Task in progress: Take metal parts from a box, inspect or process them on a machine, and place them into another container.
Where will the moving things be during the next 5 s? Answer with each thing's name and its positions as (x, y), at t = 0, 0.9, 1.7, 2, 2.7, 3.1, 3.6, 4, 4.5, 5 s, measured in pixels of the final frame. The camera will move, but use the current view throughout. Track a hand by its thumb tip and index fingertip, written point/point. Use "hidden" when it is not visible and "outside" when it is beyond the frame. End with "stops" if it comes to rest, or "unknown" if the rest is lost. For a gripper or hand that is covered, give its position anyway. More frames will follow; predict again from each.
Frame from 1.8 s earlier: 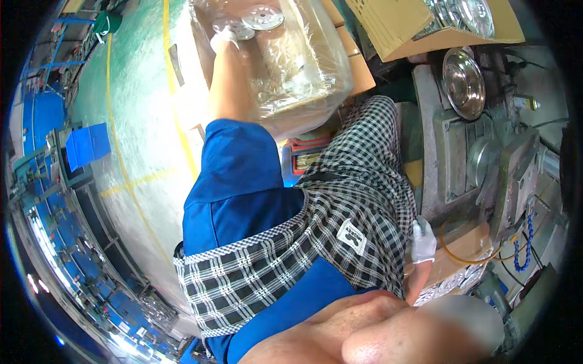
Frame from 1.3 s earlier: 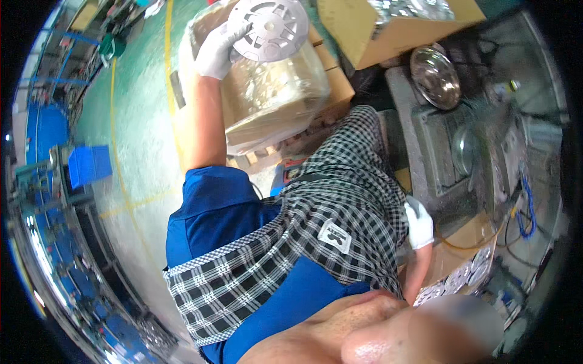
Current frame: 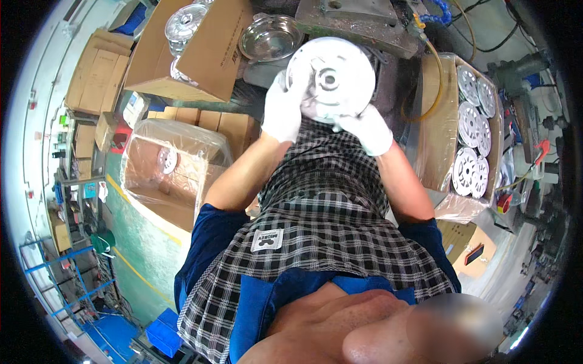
round silver metal disc: (330, 79) (320, 16) outside outside stops
left hand: (306, 75)/(304, 66) (326, 4)/(302, 1) outside outside outside outside outside outside stops
right hand: (340, 109)/(333, 102) (350, 89)/(348, 79) (359, 143)/(357, 141) (355, 145)/(355, 142) (354, 149)/(355, 147) (355, 147)/(357, 145) (346, 149)/(347, 147) stops

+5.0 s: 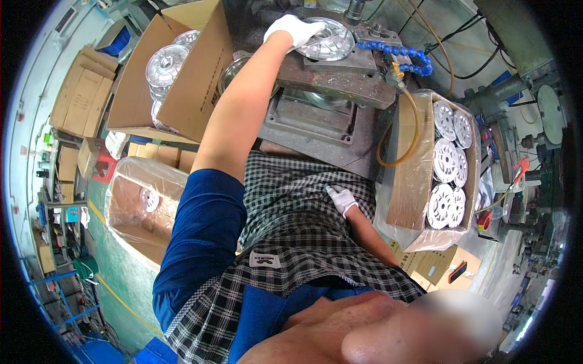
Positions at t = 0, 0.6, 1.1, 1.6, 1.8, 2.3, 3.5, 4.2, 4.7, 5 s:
round silver metal disc: (325, 39) (324, 39) (322, 32) (242, 162) (308, 199) (467, 172) hidden hidden hidden hidden
round silver metal disc: (149, 199) (149, 199) (149, 199) (149, 199) (149, 199) (149, 199) (149, 199) (141, 203) (136, 210) (280, 151)
left hand: (324, 28)/(298, 29) (321, 28)/(296, 30) (304, 5)/(287, 7) (251, 137)/(270, 141) (303, 176)/(312, 178) (280, 141)/(293, 156) (165, 224)/(160, 222) (142, 208)/(145, 212) (136, 214)/(133, 205) (271, 166)/(276, 152)
right hand: (327, 188)/(329, 187) (327, 187)/(331, 187) (330, 184)/(331, 184) (330, 190)/(335, 171) (327, 202)/(327, 181) (471, 180)/(469, 181) (372, 188)/(369, 180) (379, 189)/(380, 179) (351, 187)/(347, 177) (319, 155)/(302, 158)

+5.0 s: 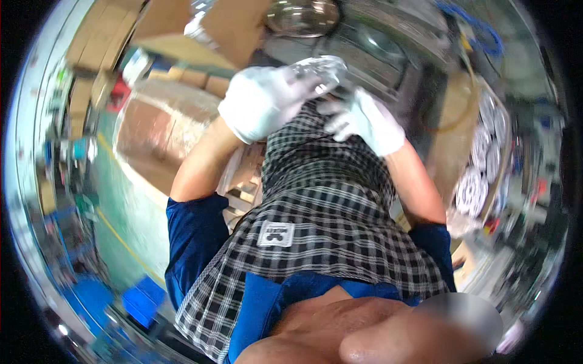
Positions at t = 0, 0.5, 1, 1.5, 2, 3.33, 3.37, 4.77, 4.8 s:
round silver metal disc: (316, 75) (365, 82) outside outside outside outside outside outside outside
left hand: (298, 93)/(308, 78) (368, 74)/(350, 32) outside outside outside outside outside outside outside
right hand: (357, 96)/(334, 95) (377, 98)/(368, 84) (375, 125)/(366, 120) (364, 146)/(358, 145) (359, 146)/(357, 143) (360, 145)/(361, 144) (360, 145)/(361, 144) (353, 133)/(343, 135) (352, 132)/(343, 135)

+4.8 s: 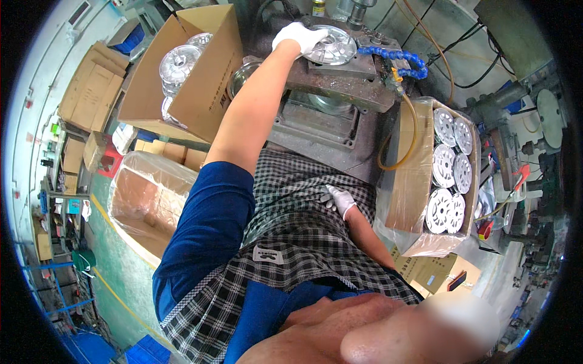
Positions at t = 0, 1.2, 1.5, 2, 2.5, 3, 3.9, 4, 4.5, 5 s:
round silver metal disc: (330, 45) (329, 46) (328, 45) (306, 40) (269, 165) (444, 205) hidden hidden hidden hidden
left hand: (326, 35)/(303, 37) (325, 34)/(300, 33) (326, 33)/(301, 35) (287, 16)/(275, 18) (284, 154)/(303, 176) (322, 166)/(326, 178) (317, 171)/(319, 180) (318, 170)/(320, 179) (303, 168)/(308, 176) (319, 159)/(325, 169)

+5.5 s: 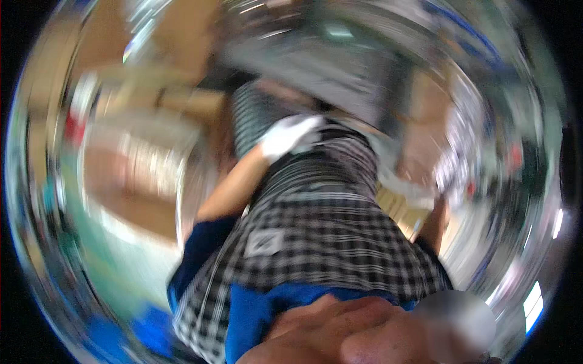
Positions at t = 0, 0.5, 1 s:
left hand: (320, 120)/(320, 127) (332, 115)/(331, 123) (396, 148)/(381, 152)
right hand: (425, 104)/(431, 105) (464, 185)/(469, 191) (452, 183)/(461, 188)

